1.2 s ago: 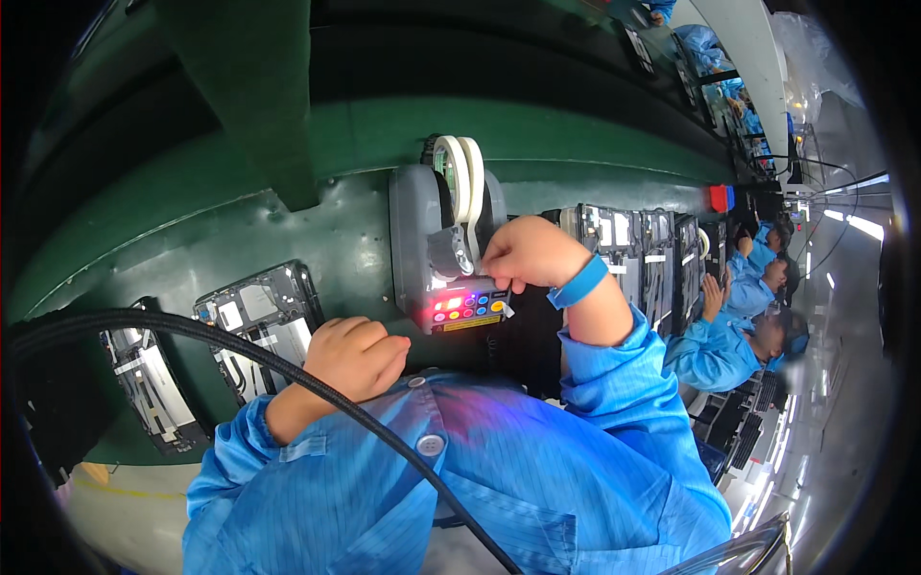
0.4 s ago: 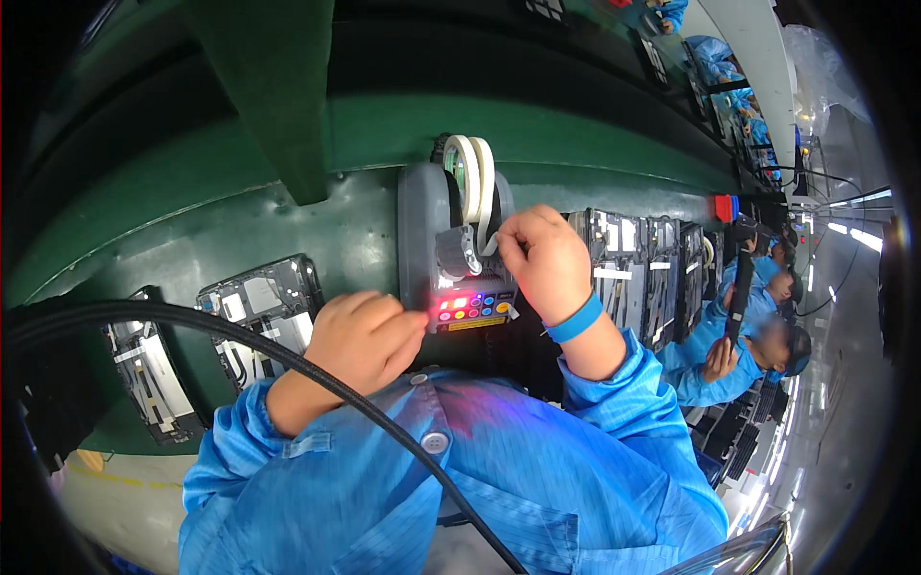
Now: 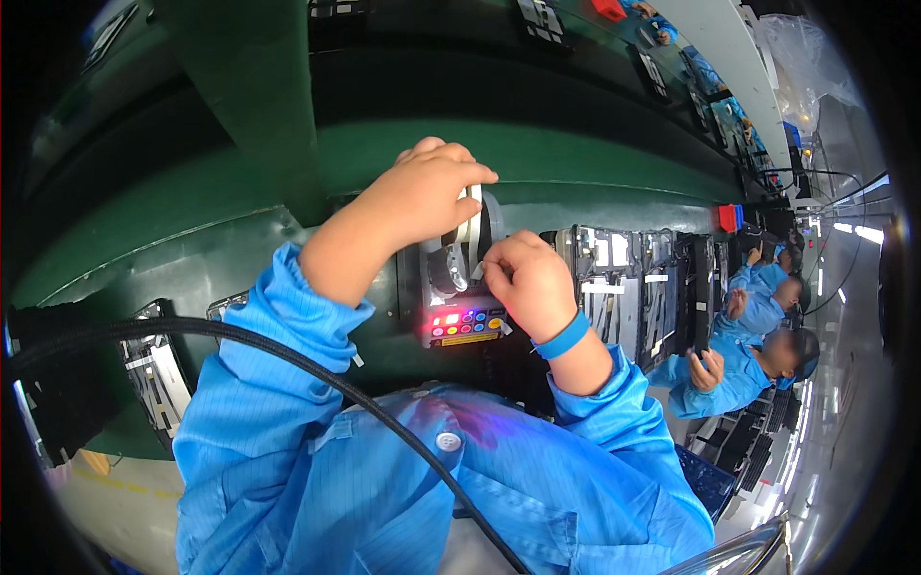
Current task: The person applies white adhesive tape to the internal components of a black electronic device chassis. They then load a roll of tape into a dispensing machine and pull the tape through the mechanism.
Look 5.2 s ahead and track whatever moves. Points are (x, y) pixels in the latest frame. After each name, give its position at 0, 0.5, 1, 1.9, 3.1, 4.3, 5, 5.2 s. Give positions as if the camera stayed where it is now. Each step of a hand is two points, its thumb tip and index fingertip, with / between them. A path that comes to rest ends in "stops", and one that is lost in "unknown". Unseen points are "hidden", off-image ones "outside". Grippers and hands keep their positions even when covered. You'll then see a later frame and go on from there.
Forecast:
left hand: (465, 203)/(484, 182) (470, 175)/(470, 173) (473, 222)/(475, 165) (476, 227)/(479, 177) (443, 205)/(459, 167) (460, 206)/(474, 176) (462, 225)/(482, 206) (460, 227)/(481, 208)
right hand: (493, 264)/(494, 263) (490, 273)/(490, 274) (486, 286)/(489, 288) (480, 289)/(483, 291) (492, 273)/(492, 266) (485, 280)/(487, 274) (488, 291)/(479, 277) (486, 288)/(480, 282)

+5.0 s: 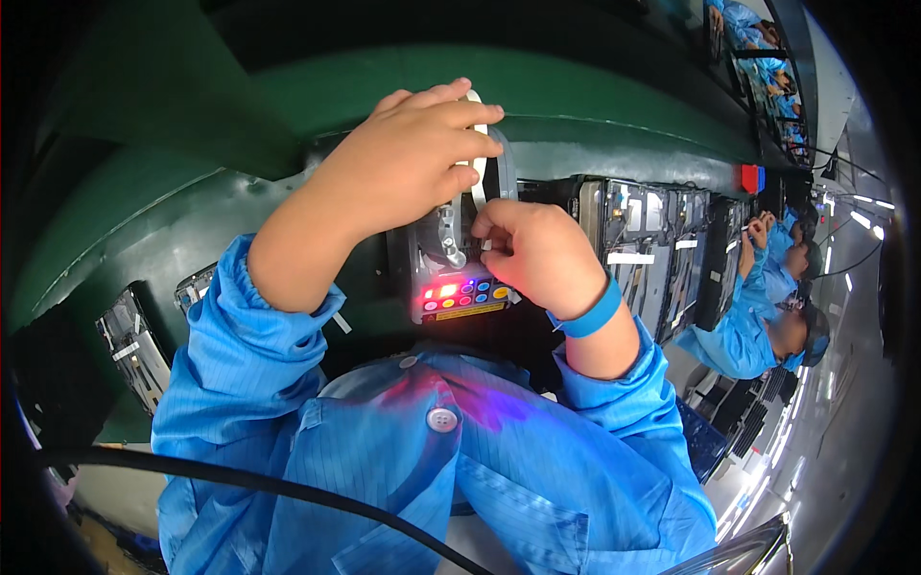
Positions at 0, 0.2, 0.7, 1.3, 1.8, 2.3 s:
white tape roll with loose end: (479, 155) (477, 159) (472, 136) stops
right hand: (493, 253)/(482, 234) (491, 250)/(483, 242) (517, 232)/(514, 222) (536, 221)/(535, 203) (515, 248)/(530, 222) (548, 211)/(544, 194)

